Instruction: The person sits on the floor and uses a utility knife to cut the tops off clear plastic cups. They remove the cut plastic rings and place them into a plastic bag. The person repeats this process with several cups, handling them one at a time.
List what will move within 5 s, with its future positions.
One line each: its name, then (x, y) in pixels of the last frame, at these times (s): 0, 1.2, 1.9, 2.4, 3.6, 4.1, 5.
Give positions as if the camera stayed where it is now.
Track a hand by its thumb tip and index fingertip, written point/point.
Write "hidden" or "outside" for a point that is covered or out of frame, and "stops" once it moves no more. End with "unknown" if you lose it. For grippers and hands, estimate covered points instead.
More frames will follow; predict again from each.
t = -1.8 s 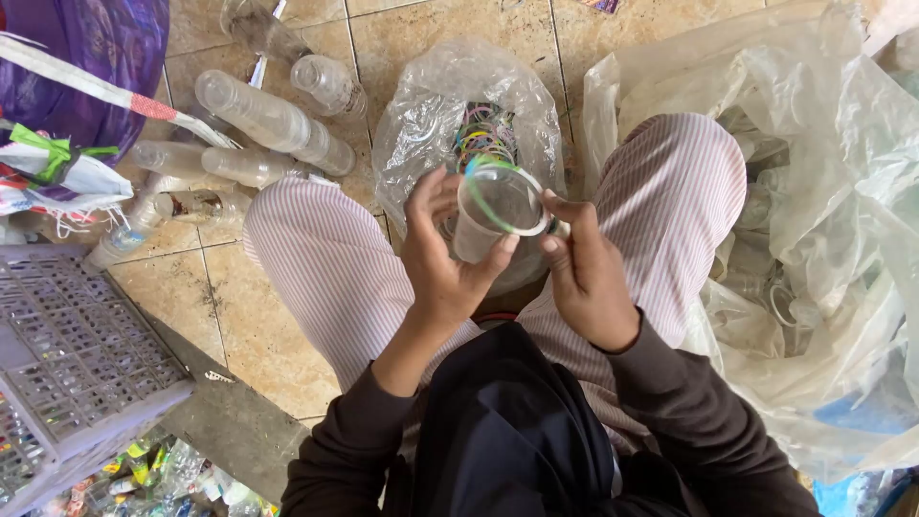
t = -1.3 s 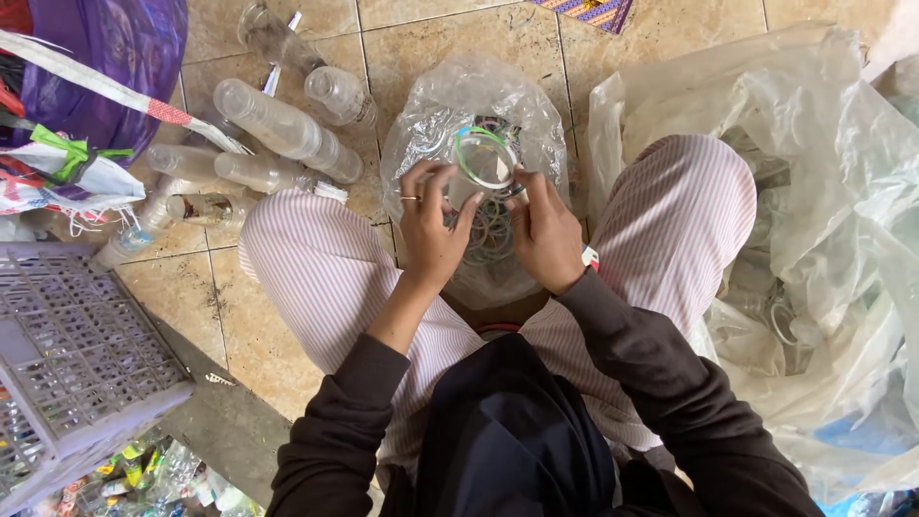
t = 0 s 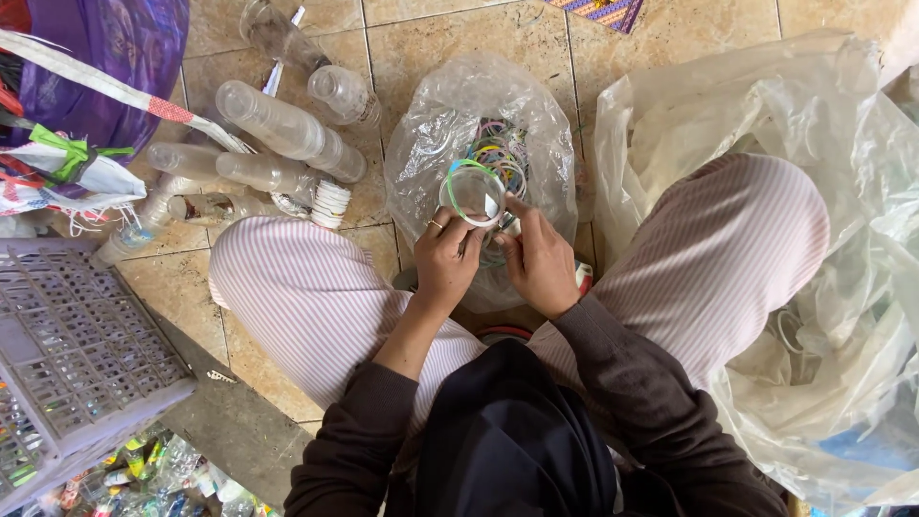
clear plastic cup: (471, 200) (467, 229) (479, 248) (480, 245) (477, 294) (481, 309) (486, 324)
green, blue and white cup rim ring: (474, 194) (485, 228) (496, 250) (499, 249) (483, 294) (491, 312) (507, 332)
red and black utility knife: (543, 250) (562, 267) (572, 283) (568, 286) (574, 308) (575, 312) (582, 312)
left hand: (489, 224)/(486, 225) (504, 255)/(499, 254) (504, 277)/(500, 294) (499, 268)/(506, 287) (517, 350)/(502, 269) (515, 368)/(504, 278) (519, 375)/(508, 299)
right hand: (497, 236)/(506, 196) (511, 268)/(513, 229) (533, 299)/(527, 240) (524, 304)/(535, 228) (530, 333)/(530, 266) (549, 345)/(527, 275) (570, 349)/(523, 265)

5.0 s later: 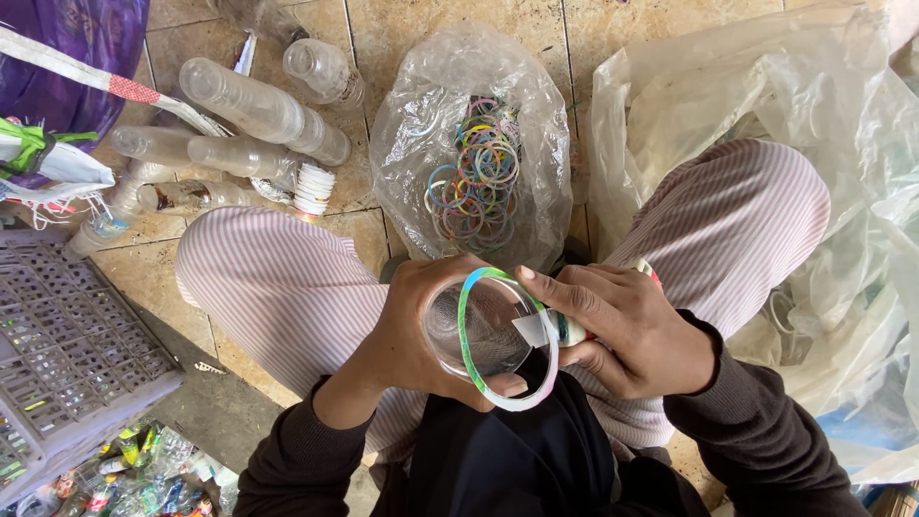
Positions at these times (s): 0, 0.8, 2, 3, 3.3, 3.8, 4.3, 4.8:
clear plastic cup: (485, 330) (488, 338) (487, 341) (483, 343) (489, 303) (454, 335) (365, 270) (144, 164)
green, blue and white cup rim ring: (508, 339) (498, 346) (494, 344) (492, 345) (493, 295) (509, 238) (500, 171) hidden
red and black utility knife: (589, 319) (578, 328) (577, 330) (569, 326) (560, 293) (538, 327) (550, 279) (553, 290)
left hand: (521, 385)/(509, 303) (514, 397)/(508, 334) (500, 401)/(502, 336) (501, 412)/(499, 356) (513, 371)/(508, 328) (442, 374)/(498, 356) (357, 260)/(383, 221) (135, 165)/(122, 161)
right hand: (576, 358)/(525, 267) (570, 359)/(528, 296) (570, 359)/(522, 299) (561, 348)/(520, 303) (550, 308)/(519, 272) (542, 260)/(510, 259) (550, 194)/(527, 230) (556, 216)/(531, 231)

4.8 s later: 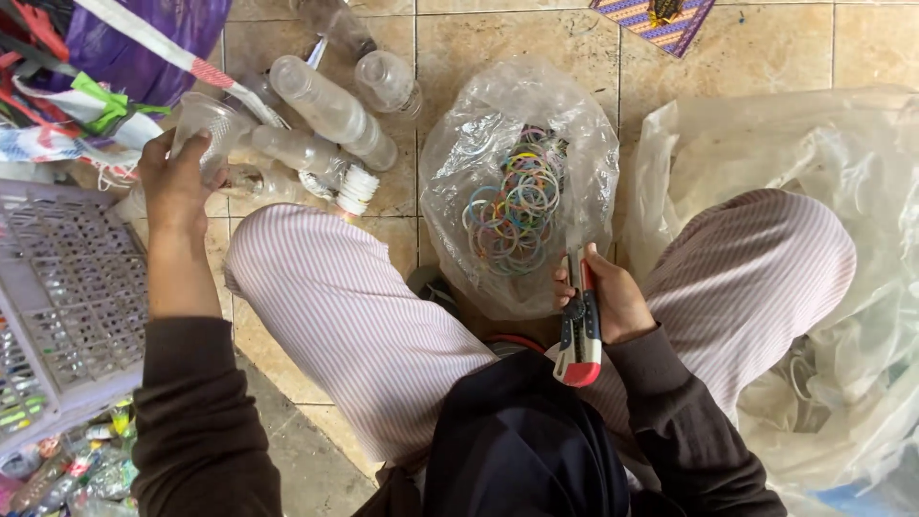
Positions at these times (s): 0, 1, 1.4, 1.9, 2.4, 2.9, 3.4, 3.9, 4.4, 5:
red and black utility knife: (579, 316) (559, 296) (554, 291) (568, 302) (562, 299) (555, 292) (656, 312) (825, 349) (772, 317) (677, 259)
left hand: (198, 134)/(184, 129) (256, 137)/(229, 112) (276, 152)/(254, 126) (294, 161)/(273, 133) (290, 157)/(221, 126) (263, 118)/(205, 102) (426, 192)/(400, 170) (386, 188)/(380, 169) (416, 191)/(410, 175) (489, 231)/(451, 173)
right hand: (592, 244)/(565, 255) (565, 236)/(543, 239) (557, 232)/(537, 235) (574, 239)/(554, 234) (576, 232)/(549, 237) (568, 227)/(548, 239) (696, 215)/(638, 231) (815, 291)/(822, 294) (779, 252)/(778, 266) (638, 258)/(708, 187)

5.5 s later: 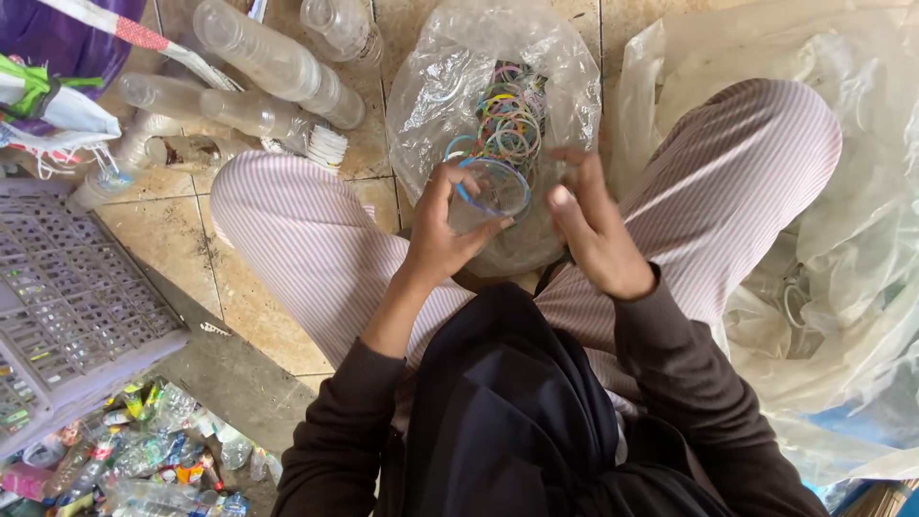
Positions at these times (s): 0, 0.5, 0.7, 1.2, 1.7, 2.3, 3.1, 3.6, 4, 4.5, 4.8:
red and black utility knife: (577, 223) (549, 241) (539, 240) (526, 219) (524, 218) (536, 204) (543, 222) (575, 260) (588, 275) (601, 295) (602, 298)
clear plastic cup with blue rim: (485, 195) (471, 172) (459, 164) (455, 165) (456, 170) (471, 175) (477, 201) (489, 257) (500, 276) (516, 292) (521, 299)
left hand: (509, 219)/(475, 186) (487, 191)/(480, 194) (479, 187)/(478, 184) (476, 185)/(474, 183) (480, 191)/(470, 196) (492, 197)/(482, 201) (509, 252)/(453, 152) (526, 304)/(503, 216) (542, 336)/(529, 247) (540, 356)/(540, 270) (543, 363)/(542, 284)
right hand: (562, 189)/(550, 152) (530, 210)/(524, 203) (514, 218)/(510, 204) (495, 209)/(501, 189) (488, 213)/(500, 194) (501, 198)/(514, 173) (540, 233)/(527, 178) (575, 280)/(546, 214) (594, 302)/(562, 237) (608, 319)/(564, 246) (610, 321)/(569, 252)

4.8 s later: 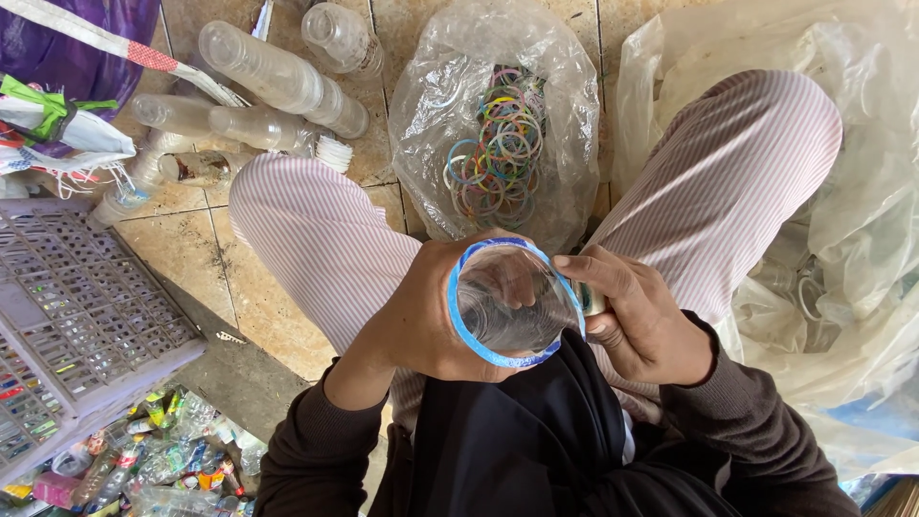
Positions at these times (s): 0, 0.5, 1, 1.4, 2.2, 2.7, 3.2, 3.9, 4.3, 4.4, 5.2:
red and black utility knife: (593, 300) (588, 309) (589, 309) (592, 283) (588, 297) (590, 302) (592, 297) (594, 299) (594, 303) (594, 304) (568, 253)
clear plastic cup with blue rim: (508, 303) (509, 312) (514, 317) (507, 283) (504, 299) (495, 298) (493, 296) (509, 308) (505, 309) (509, 310) (503, 211)
left hand: (530, 366)/(530, 288) (525, 375)/(526, 311) (526, 371)/(525, 313) (520, 351)/(528, 252) (511, 362)/(530, 276) (502, 366)/(519, 260) (516, 364)/(511, 242) (522, 376)/(520, 247) (515, 380)/(520, 290) (517, 378)/(529, 283) (536, 246)/(493, 230)
right hand: (601, 323)/(559, 255) (602, 335)/(555, 258) (595, 334)/(552, 262) (599, 311)/(573, 245) (603, 324)/(555, 252) (594, 329)/(553, 252) (605, 328)/(562, 247) (609, 323)/(562, 243) (604, 323)/(550, 245) (604, 322)/(551, 243) (562, 267)/(561, 199)

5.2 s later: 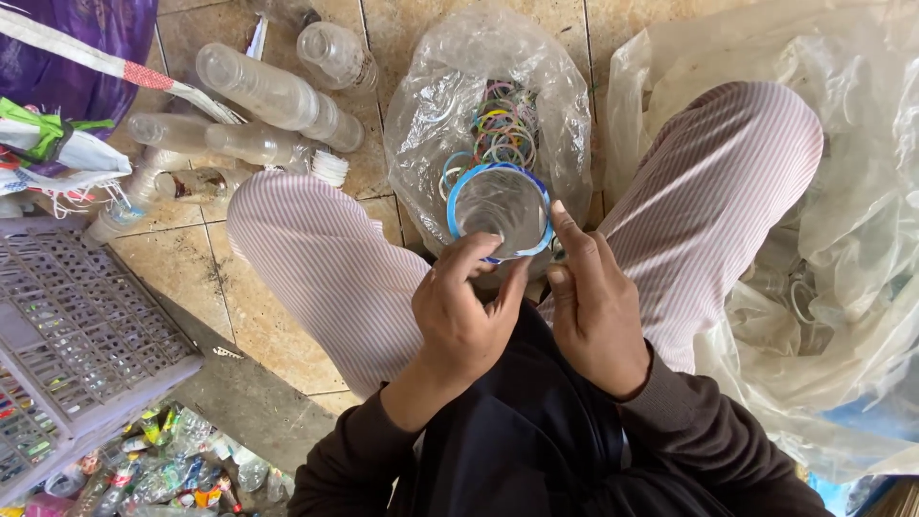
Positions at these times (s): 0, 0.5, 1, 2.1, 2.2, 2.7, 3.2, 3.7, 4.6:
red and black utility knife: (563, 256) (575, 281) (578, 282) (579, 279) (581, 279) (584, 278) (576, 264) (576, 273) (567, 274)
clear plastic cup with blue rim: (498, 215) (493, 234) (488, 239) (495, 238) (497, 238) (502, 244) (507, 221) (491, 232) (492, 230)
left hand: (531, 249)/(489, 234) (532, 266)/(529, 286) (537, 283)/(527, 300) (531, 269)/(542, 271) (535, 272)/(543, 274) (527, 292)/(542, 277) (521, 262)/(527, 248) (518, 267)/(540, 273) (525, 264)/(533, 265)
right hand: (557, 269)/(555, 202) (562, 307)/(568, 226) (565, 307)/(568, 242) (563, 302)/(573, 243) (561, 307)/(579, 242) (555, 285)/(582, 243) (554, 288)/(570, 231) (553, 295)/(565, 235) (542, 294)/(556, 234)

